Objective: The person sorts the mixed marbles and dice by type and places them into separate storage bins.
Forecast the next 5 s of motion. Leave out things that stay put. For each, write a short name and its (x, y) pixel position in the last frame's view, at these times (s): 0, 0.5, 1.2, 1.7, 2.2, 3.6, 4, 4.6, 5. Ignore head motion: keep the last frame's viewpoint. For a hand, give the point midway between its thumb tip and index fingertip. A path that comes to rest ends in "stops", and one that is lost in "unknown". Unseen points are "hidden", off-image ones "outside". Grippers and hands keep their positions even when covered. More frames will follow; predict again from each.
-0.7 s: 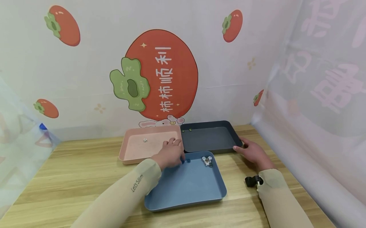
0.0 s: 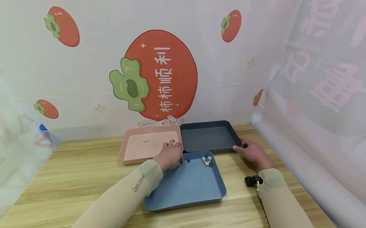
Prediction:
blue marble: (182, 162) hidden hidden hidden (174, 163) (187, 133) (187, 134) (190, 131) (190, 131)
left hand: (182, 165) (180, 163) (172, 164) (171, 164) (176, 166) (188, 134) (188, 137) (181, 134) (181, 135)

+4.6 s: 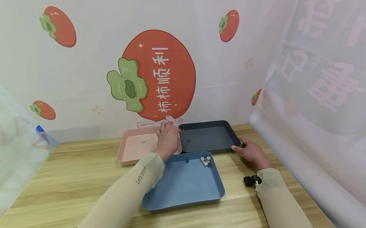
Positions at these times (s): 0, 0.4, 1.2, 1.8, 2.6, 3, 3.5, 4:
left hand: (179, 135) (180, 136) (187, 152) (188, 161) (187, 160) (187, 163) (188, 164) (188, 166)

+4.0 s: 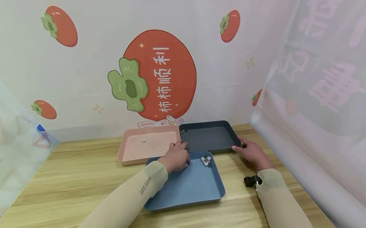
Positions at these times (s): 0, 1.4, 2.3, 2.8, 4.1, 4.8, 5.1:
blue marble: (188, 163) (187, 139) hidden hidden hidden hidden hidden
left hand: (189, 166) (188, 140) (181, 137) (184, 139) (206, 160) stops

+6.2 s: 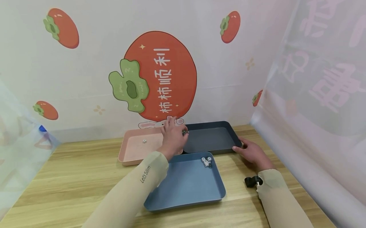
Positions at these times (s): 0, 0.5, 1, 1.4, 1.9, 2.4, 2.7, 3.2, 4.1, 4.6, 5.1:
white die: (209, 159) (209, 159) (209, 159) (209, 159) (209, 159) (209, 159) (209, 159) (209, 158) (208, 158) (197, 144) (169, 134)
left hand: (188, 133) (189, 137) (186, 138) (184, 139) (190, 142) (206, 154) (210, 158) (210, 160) (208, 159) (197, 146) (169, 135)

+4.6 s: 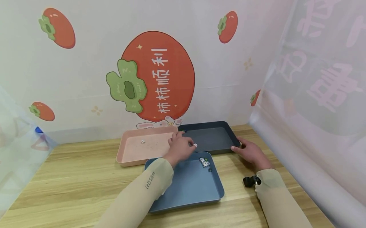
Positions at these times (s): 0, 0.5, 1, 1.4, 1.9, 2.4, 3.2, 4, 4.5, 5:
white die: (195, 144) (167, 135) (139, 137) (138, 140) (139, 143) stops
left hand: (195, 147) (167, 136) (136, 139) (134, 138) (134, 138) (158, 127) (205, 159) (211, 171) stops

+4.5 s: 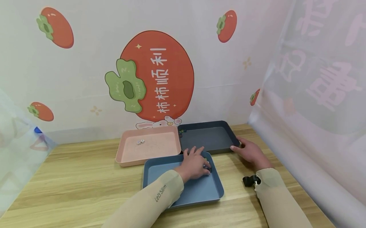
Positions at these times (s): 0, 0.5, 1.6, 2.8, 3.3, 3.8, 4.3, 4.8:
dark glass marble: (209, 170) (209, 169) (207, 162) (185, 137) hidden hidden hidden hidden
left hand: (211, 172) (210, 171) (207, 164) (184, 139) (183, 137) (185, 140) (191, 144) (202, 162)

